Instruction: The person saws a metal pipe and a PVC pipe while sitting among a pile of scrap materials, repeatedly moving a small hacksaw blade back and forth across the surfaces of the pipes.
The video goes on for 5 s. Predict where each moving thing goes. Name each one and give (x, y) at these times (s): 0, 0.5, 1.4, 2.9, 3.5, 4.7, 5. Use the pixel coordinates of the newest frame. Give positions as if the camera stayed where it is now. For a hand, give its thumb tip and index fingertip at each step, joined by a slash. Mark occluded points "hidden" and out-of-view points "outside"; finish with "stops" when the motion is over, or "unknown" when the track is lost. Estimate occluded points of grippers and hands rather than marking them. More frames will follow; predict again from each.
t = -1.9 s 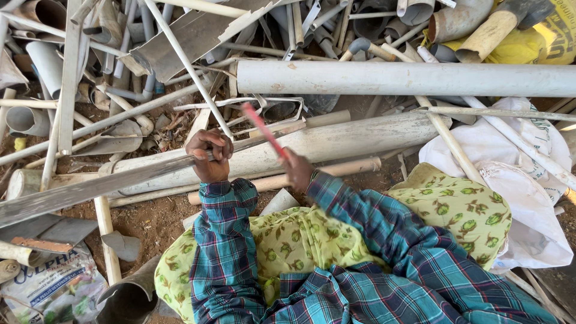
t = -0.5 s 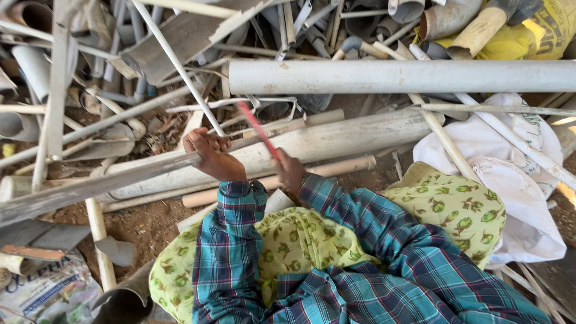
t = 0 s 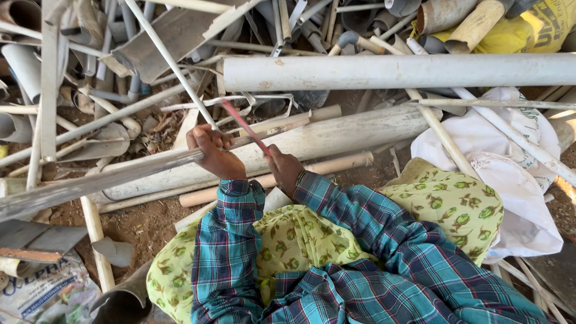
red hacksaw blade: (249, 132) (248, 133) (258, 129) (265, 123) (294, 131) (260, 130) (282, 128)
left hand: (196, 130)/(212, 134) (197, 129)/(212, 130) (204, 126)/(217, 131) (188, 133)/(199, 130) (171, 132)/(183, 132) (219, 135)/(231, 137) (219, 137)/(231, 137)
right hand: (274, 153)/(275, 152) (278, 153)/(277, 154) (278, 150)/(277, 149) (286, 149)/(288, 147) (294, 151)/(296, 147) (283, 150)/(281, 148) (288, 144)/(286, 145)

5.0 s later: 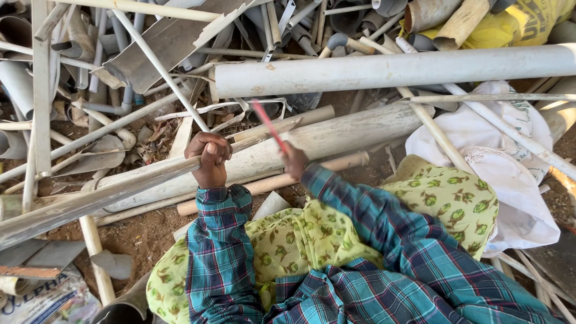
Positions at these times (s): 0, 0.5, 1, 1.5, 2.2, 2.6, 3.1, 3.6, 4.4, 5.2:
red hacksaw blade: (274, 132) (261, 128) (255, 126) (259, 125) (282, 134) (283, 135) (289, 136) (284, 136) (287, 135) (269, 134)
long grey PVC pipe strip: (135, 184) (136, 191) (132, 188) (124, 175) (121, 168) (118, 183) (122, 179) (123, 175) (116, 189) (111, 172)
left hand: (209, 144)/(222, 143) (221, 149)/(233, 147) (220, 141)/(232, 142) (182, 134)/(165, 132) (186, 128)/(178, 121) (157, 142)/(174, 151) (174, 143)/(179, 139) (184, 135)/(189, 133) (161, 150)/(168, 148) (142, 145)/(158, 141)
right hand: (280, 148)/(279, 149) (282, 144)/(282, 143) (280, 144)/(280, 144) (283, 148)/(281, 145) (286, 152)/(287, 151) (282, 153)/(284, 152) (289, 151)/(291, 151) (283, 154)/(285, 153) (288, 155)/(290, 153) (283, 157)/(284, 152)

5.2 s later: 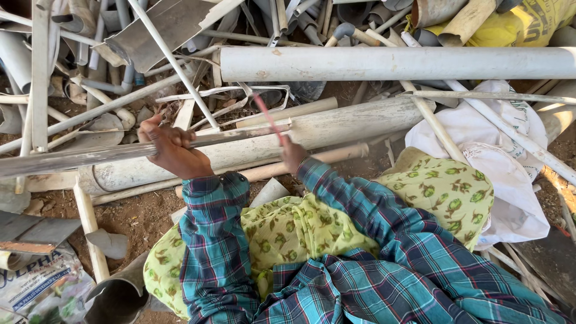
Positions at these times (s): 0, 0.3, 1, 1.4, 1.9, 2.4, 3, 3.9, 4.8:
red hacksaw blade: (272, 123) (247, 137) (289, 129) (287, 127) (286, 128) (283, 131) (247, 135) (251, 131) (255, 126)
long grey PVC pipe strip: (112, 154) (112, 155) (113, 149) (120, 152) (119, 151) (120, 152) (115, 152) (117, 150) (123, 145)
left hand: (145, 128)/(160, 124) (147, 124)/(160, 122) (162, 117)/(173, 118) (181, 129)/(193, 130) (175, 124)/(187, 125) (178, 126)/(190, 127) (161, 122)/(173, 124) (166, 121)/(176, 122) (180, 120)/(191, 121)
right hand: (285, 148)/(286, 143) (274, 155)/(274, 151) (284, 150)/(285, 150) (284, 151)/(286, 151) (283, 150)/(283, 149) (282, 150)/(282, 151) (267, 154)/(267, 153) (272, 150)/(271, 150) (275, 149)/(273, 149)

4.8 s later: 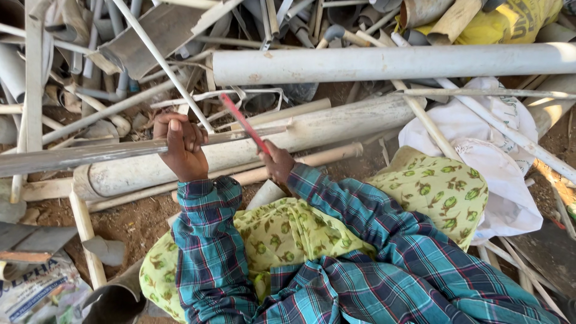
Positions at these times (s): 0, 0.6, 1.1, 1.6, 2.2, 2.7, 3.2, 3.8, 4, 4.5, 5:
red hacksaw blade: (249, 129) (283, 125) (284, 124) (267, 123) (243, 123) (263, 124) (250, 124) (247, 127) (248, 136) (249, 130) (274, 122)
long grey PVC pipe strip: (115, 151) (105, 157) (103, 157) (116, 158) (117, 168) (118, 179) (116, 169) (113, 164) (113, 167) (108, 166) (106, 164)
left hand: (172, 124)/(184, 125) (169, 122)/(181, 124) (156, 121)/(168, 122) (187, 120)/(199, 120) (196, 124)/(207, 124) (203, 127)/(214, 126) (202, 125)/(211, 124) (187, 124)/(199, 124) (183, 124)/(195, 126) (171, 126)/(183, 126) (168, 126)/(167, 120)
right hand: (271, 151)/(269, 151) (279, 144)/(279, 142) (278, 143)/(280, 143) (265, 148)/(263, 152) (259, 149)/(261, 158) (262, 140)/(264, 155) (258, 145)/(259, 160) (255, 149)/(260, 165) (255, 154)/(258, 168) (258, 151)/(259, 161) (275, 145)/(276, 149)

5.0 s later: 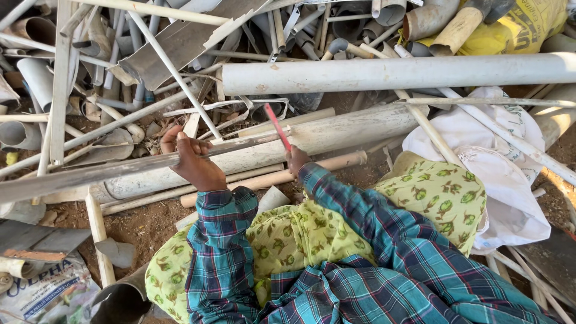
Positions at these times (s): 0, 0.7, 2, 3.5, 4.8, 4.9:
red hacksaw blade: (281, 132) (249, 140) (250, 140) (286, 132) (260, 139) (259, 139)
long grey PVC pipe strip: (121, 168) (124, 175) (115, 184) (123, 176) (123, 189) (123, 189)
left hand: (180, 133)/(180, 128) (174, 138)/(175, 128) (170, 149)/(175, 145) (179, 141)/(186, 139) (159, 152)/(167, 149) (156, 153)/(165, 151)
right hand: (282, 155)/(282, 159) (267, 155)/(268, 156) (268, 158)/(272, 151) (284, 149)/(285, 152) (265, 161)/(269, 168) (266, 160)/(270, 166)

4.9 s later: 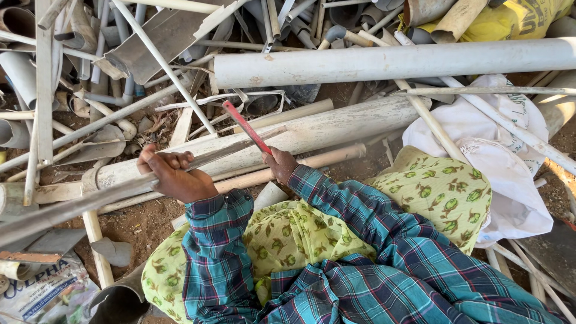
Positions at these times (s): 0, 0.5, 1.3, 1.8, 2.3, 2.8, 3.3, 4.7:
red hacksaw blade: (253, 133) (255, 135) (280, 128) (277, 128) (265, 130) (250, 132) (277, 123) (256, 138)
long grey PVC pipe strip: (112, 193) (111, 189) (114, 186) (116, 180) (114, 182) (112, 187) (121, 181) (77, 211)
left hand: (145, 155)/(155, 151) (151, 150)/(158, 147) (160, 147)/(166, 142) (165, 142)/(175, 139) (162, 144)/(170, 140) (157, 147)/(162, 142) (195, 136)/(206, 130) (186, 147)/(192, 145)
right hand: (261, 155)/(265, 161) (264, 152)/(265, 162) (279, 143)/(279, 149) (277, 144)/(276, 150) (274, 148)/(275, 155) (269, 150)/(271, 159) (278, 144)/(278, 148) (267, 152)/(266, 158)

